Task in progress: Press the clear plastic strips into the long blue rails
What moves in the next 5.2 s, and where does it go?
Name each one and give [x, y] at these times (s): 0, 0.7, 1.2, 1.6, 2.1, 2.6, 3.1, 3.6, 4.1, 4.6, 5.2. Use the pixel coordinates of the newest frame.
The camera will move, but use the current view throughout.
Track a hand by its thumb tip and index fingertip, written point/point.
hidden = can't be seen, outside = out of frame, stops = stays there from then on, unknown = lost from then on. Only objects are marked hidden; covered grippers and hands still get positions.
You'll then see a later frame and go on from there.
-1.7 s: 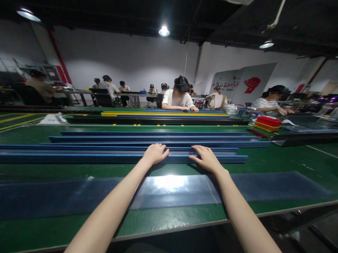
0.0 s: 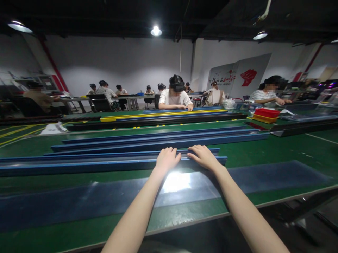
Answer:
long blue rail: [106, 164] [114, 162] stops
left hand: [179, 153]/[176, 152] [179, 153]/[177, 152] [179, 153]/[177, 151] [179, 153]/[176, 151] [179, 153]/[176, 151] [179, 153]/[176, 151] [179, 153]/[176, 151] [179, 153]/[176, 151] [179, 153]/[176, 151] [178, 151]/[176, 154] [173, 184]/[174, 175]
right hand: [187, 154]/[187, 150] [192, 151]/[196, 152] [196, 147]/[198, 152] stops

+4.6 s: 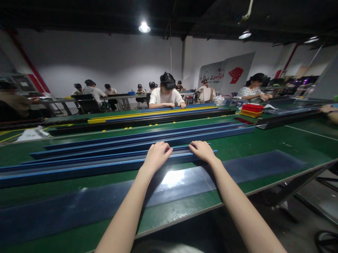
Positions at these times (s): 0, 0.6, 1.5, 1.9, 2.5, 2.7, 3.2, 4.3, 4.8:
clear plastic strip: [133, 193] [133, 193] [131, 192] [130, 188] [128, 180] [127, 177] [126, 174] [119, 170] [115, 167]
left hand: [171, 149]/[169, 152] [167, 182]/[168, 173] [168, 175]/[168, 172] [170, 166]/[171, 167] [175, 155]/[173, 158] [173, 153]/[173, 157] [176, 153]/[177, 153] [180, 160]/[189, 148] [176, 156]/[183, 148]
right hand: [189, 145]/[190, 148] [189, 145]/[190, 148] [189, 145]/[190, 148] [190, 143]/[191, 146] [188, 145]/[192, 153] [185, 147]/[189, 155] [190, 144]/[194, 151] [205, 137]/[207, 145] [203, 136]/[204, 144]

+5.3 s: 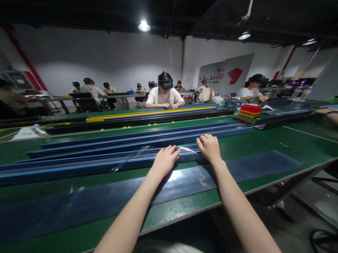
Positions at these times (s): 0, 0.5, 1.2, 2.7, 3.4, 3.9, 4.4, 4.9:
clear plastic strip: [111, 161] [110, 161] [106, 162] stops
left hand: [178, 157]/[180, 151] [181, 160]/[180, 150] [175, 160]/[173, 148] [175, 160]/[174, 148] [182, 161]/[177, 149] [175, 150]/[170, 152] [178, 153]/[173, 153] [179, 155]/[176, 151]
right hand: [197, 139]/[200, 143] [192, 142]/[193, 143] [191, 145]/[190, 146] [184, 147]/[184, 149] [189, 145]/[189, 147] [194, 141]/[195, 145] [188, 145]/[191, 149] [190, 143]/[191, 147]

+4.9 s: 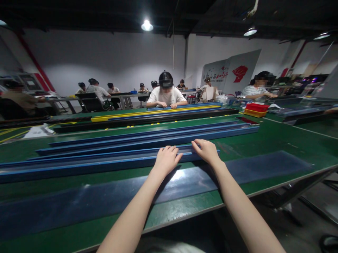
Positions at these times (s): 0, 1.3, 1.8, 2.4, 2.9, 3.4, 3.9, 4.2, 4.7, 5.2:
long blue rail: [105, 162] [112, 162] [112, 161] [110, 162] stops
clear plastic strip: [108, 160] [115, 160] [115, 159] [114, 160] stops
left hand: [182, 154]/[179, 151] [176, 152]/[177, 149] [172, 153]/[178, 148] [171, 150]/[175, 148] [184, 156]/[183, 151] [181, 151]/[177, 150] [177, 149]/[172, 151] [182, 152]/[178, 150] [182, 154]/[179, 151] [177, 149]/[172, 152]
right hand: [193, 142]/[194, 147] [198, 143]/[198, 148] [201, 141]/[201, 145] [199, 142]/[200, 147] [192, 145]/[194, 149] [196, 142]/[198, 148] [199, 142]/[200, 147] [193, 145]/[194, 149] [199, 143]/[197, 144] [203, 144]/[200, 146]

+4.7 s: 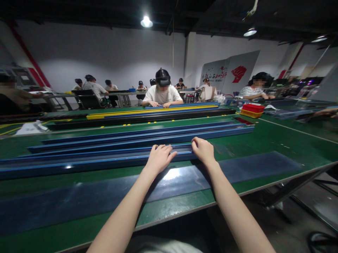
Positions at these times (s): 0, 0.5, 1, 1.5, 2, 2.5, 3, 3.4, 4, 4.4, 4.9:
left hand: [176, 153]/[174, 151] [171, 148]/[167, 151] [175, 151]/[173, 149] [175, 151]/[173, 149] [169, 146]/[164, 150] [175, 150]/[171, 149] [179, 155]/[176, 148] [174, 149]/[168, 150] [176, 152]/[173, 149] [177, 153]/[174, 149] [172, 148]/[166, 151]
right hand: [194, 142]/[192, 144] [198, 143]/[195, 145] [190, 146]/[189, 149] [192, 145]/[189, 146] [195, 143]/[194, 142] [187, 145]/[186, 146] [186, 145]/[184, 146] [190, 143]/[189, 144] stops

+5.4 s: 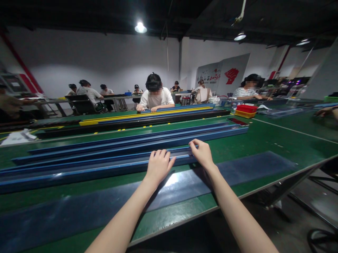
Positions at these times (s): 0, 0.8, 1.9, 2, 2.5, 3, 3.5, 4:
long blue rail: [95, 169] [103, 167] [101, 168] [102, 169] [104, 169] [105, 168] stops
clear plastic strip: [99, 167] [105, 166] [104, 166] [104, 167] [106, 168] [107, 166] stops
left hand: [175, 158]/[171, 156] [189, 161]/[186, 157] [185, 161]/[184, 157] [185, 161]/[184, 157] [184, 162]/[185, 156] [184, 162]/[185, 156] [183, 162]/[181, 160] [183, 162]/[181, 160]
right hand: [192, 143]/[189, 146] [206, 144]/[205, 153] [206, 148]/[206, 155] [206, 147]/[207, 156] [202, 144]/[204, 154] [203, 147]/[205, 153] stops

